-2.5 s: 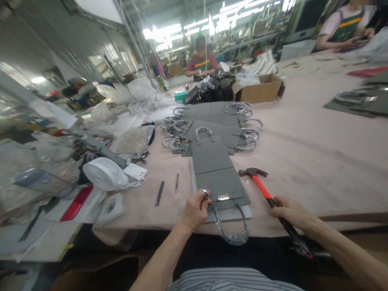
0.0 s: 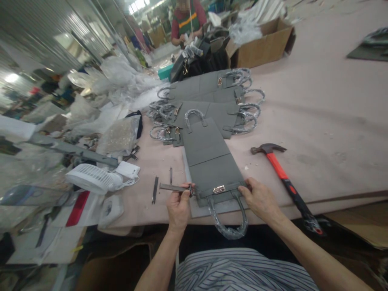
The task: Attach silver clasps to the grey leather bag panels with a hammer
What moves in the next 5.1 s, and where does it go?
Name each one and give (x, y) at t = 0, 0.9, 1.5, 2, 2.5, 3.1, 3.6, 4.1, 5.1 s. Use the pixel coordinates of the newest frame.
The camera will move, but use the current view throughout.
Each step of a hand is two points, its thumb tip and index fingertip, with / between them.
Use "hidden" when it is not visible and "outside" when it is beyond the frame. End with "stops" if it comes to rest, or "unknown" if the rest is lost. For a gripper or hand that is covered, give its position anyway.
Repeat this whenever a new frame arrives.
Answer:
silver two-pronged punch: (176, 188) (211, 174) (207, 171) (209, 172) (211, 175) (208, 171) (211, 172) (217, 177) (226, 186)
left hand: (189, 190)/(190, 187) (224, 179)/(224, 178) (221, 177)/(221, 177) (222, 177)/(222, 178) (222, 181)/(223, 180) (219, 178)/(221, 177) (221, 180)/(223, 178) (224, 185)/(228, 183) (231, 193)/(235, 191)
right hand: (242, 186)/(244, 189) (234, 196)/(233, 195) (232, 194)/(231, 194) (232, 194)/(231, 195) (231, 196)/(231, 197) (232, 198)/(232, 201) (231, 196)/(230, 198) (233, 203)/(232, 202) (288, 194)/(289, 190)

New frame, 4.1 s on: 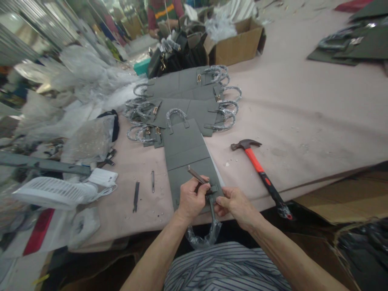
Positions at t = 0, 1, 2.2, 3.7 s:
red-handled claw hammer: (261, 172) (262, 174) (272, 225) (252, 177)
silver two-pronged punch: (198, 176) (207, 184) (214, 187) (141, 184)
left hand: (206, 184)/(209, 181) (212, 191)/(216, 189) (215, 192)/(217, 195) (144, 190)/(143, 195)
right hand: (214, 201)/(213, 200) (263, 186)/(264, 182) (293, 239)/(306, 246) (221, 196)/(212, 183)

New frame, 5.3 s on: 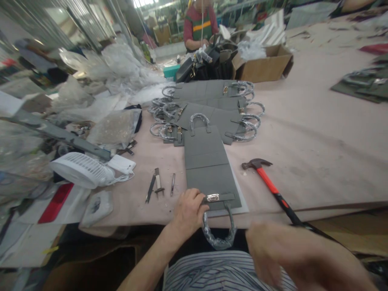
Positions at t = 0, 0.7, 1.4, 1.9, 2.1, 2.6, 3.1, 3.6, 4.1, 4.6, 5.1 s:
dark flat metal punch: (150, 189) (150, 189) (150, 189) (150, 189) (147, 184) (136, 197) (129, 205) (133, 201) (141, 208) (184, 192) (193, 188)
left hand: (204, 203)/(206, 199) (200, 204)/(203, 205) (194, 214)/(204, 210) (152, 186)/(149, 185) (153, 188)/(150, 188) (140, 195)/(139, 195) (138, 200)/(135, 196) (143, 200)/(141, 197) (147, 204)/(150, 198) (191, 193)/(188, 189) (197, 187)/(193, 186)
right hand: (253, 232)/(241, 219) (234, 200)/(226, 201) (240, 205)/(224, 201) (235, 202)/(224, 196) (235, 202)/(224, 197) (235, 202)/(224, 197) (234, 202)/(224, 197) (235, 201)/(225, 196) (235, 200)/(225, 197) (240, 189)/(234, 184) (240, 188)/(235, 183)

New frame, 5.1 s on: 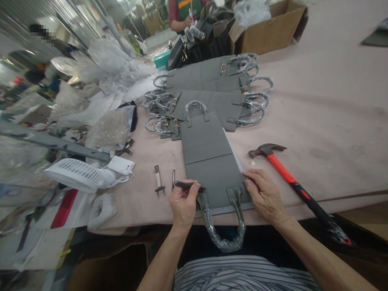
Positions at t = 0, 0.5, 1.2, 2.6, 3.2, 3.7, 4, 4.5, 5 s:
red-handled claw hammer: (291, 180) (291, 180) (291, 180) (288, 180) (304, 191) (259, 223) (285, 185) (254, 177) (254, 175)
dark flat metal punch: (189, 187) (187, 184) (198, 187) (211, 203) (204, 207) (201, 211) (204, 211) (211, 205) (207, 192)
left hand: (197, 183)/(193, 182) (196, 190)/(195, 186) (205, 197)/(206, 192) (211, 196)/(214, 192) (213, 196)/(215, 193) stops
right hand: (247, 180)/(241, 175) (246, 181)/(241, 175) (245, 180)/(241, 176) (291, 186)/(295, 183) (282, 207)/(291, 217) (275, 231)/(292, 238) (282, 191)/(295, 204) (240, 182)/(250, 183) (241, 182)/(252, 186)

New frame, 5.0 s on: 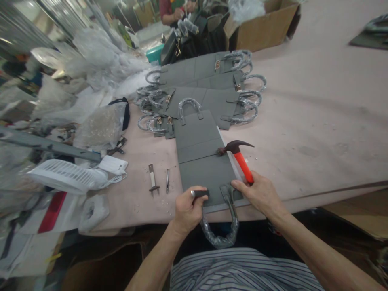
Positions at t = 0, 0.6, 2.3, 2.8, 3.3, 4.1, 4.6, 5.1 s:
red-handled claw hammer: (247, 173) (247, 173) hidden (262, 177) (238, 171) stops
dark flat metal punch: (199, 193) (201, 192) (212, 190) (210, 192) (204, 185) (155, 168) (155, 176) (155, 176)
thin round metal punch: (167, 180) (167, 180) (167, 180) (167, 180) (167, 180) (167, 180) (168, 181) (201, 187)
left hand: (204, 197)/(208, 194) (206, 194)/(208, 191) (213, 193)/(216, 192) (213, 194)/(216, 191) (205, 184)/(205, 183) (167, 175)/(167, 178) (169, 173)/(169, 177) (204, 187)/(204, 187)

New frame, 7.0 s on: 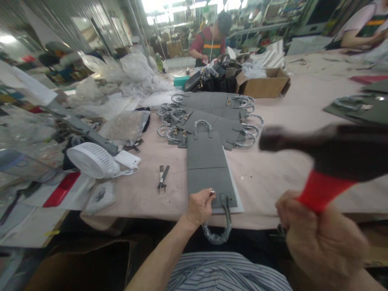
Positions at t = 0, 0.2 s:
red-handled claw hammer: (318, 190) (254, 205)
right hand: (271, 206)/(270, 214) (255, 209)/(264, 219)

